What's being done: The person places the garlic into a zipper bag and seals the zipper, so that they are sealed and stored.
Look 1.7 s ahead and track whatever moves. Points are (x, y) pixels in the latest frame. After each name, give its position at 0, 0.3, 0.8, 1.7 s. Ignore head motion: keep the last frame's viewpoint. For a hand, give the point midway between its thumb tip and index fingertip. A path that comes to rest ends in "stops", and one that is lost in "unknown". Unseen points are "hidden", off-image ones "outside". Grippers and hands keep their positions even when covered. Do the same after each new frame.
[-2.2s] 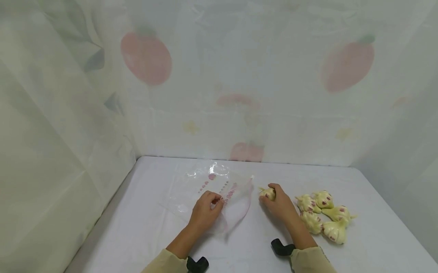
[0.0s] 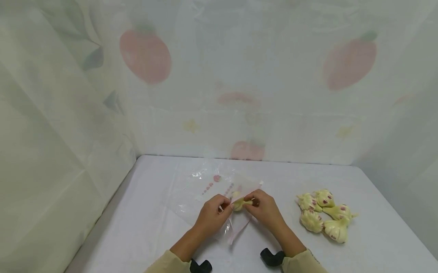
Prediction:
garlic bulb: (239, 200) (237, 199) (232, 195) (231, 193)

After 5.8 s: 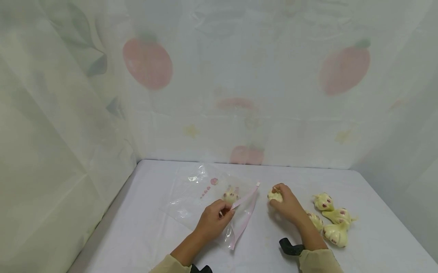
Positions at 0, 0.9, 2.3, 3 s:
garlic bulb: (275, 197) (271, 195) (271, 202) (263, 203)
right hand: (268, 197) (264, 193) (267, 205) (258, 206)

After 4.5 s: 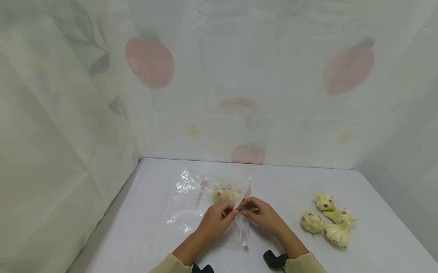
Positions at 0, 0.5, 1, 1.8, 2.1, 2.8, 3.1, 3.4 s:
clear zipper bag with pink seal: (207, 205) (208, 205) (208, 204) (211, 204) (211, 203) (211, 204) (218, 200) (221, 196)
garlic bulb: (234, 196) (235, 192) (241, 187) stops
left hand: (231, 214) (232, 214) (232, 213) (230, 214) (227, 211) (226, 219) (225, 216) (223, 209)
right hand: (238, 210) (235, 212) (238, 210) (236, 206) (235, 208) (231, 212) (240, 199) (239, 202)

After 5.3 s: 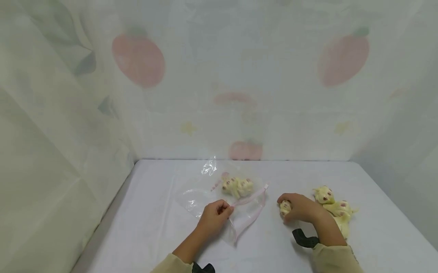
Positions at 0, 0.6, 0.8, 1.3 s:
garlic bulb: (286, 208) (275, 204) (272, 203) (279, 197)
right hand: (279, 213) (263, 210) (261, 203) (269, 198)

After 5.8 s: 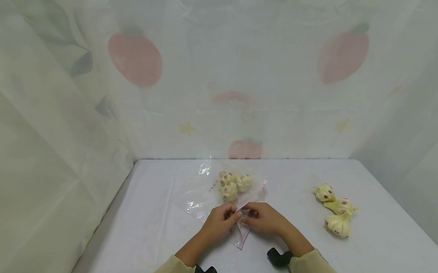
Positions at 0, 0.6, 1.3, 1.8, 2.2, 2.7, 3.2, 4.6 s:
garlic bulb: (324, 193) (324, 193) (324, 193) (324, 193) (324, 193) (324, 193) hidden (331, 183)
right hand: (236, 218) (270, 187) (276, 191) (273, 194) (274, 195) (288, 186) (309, 182) (315, 186)

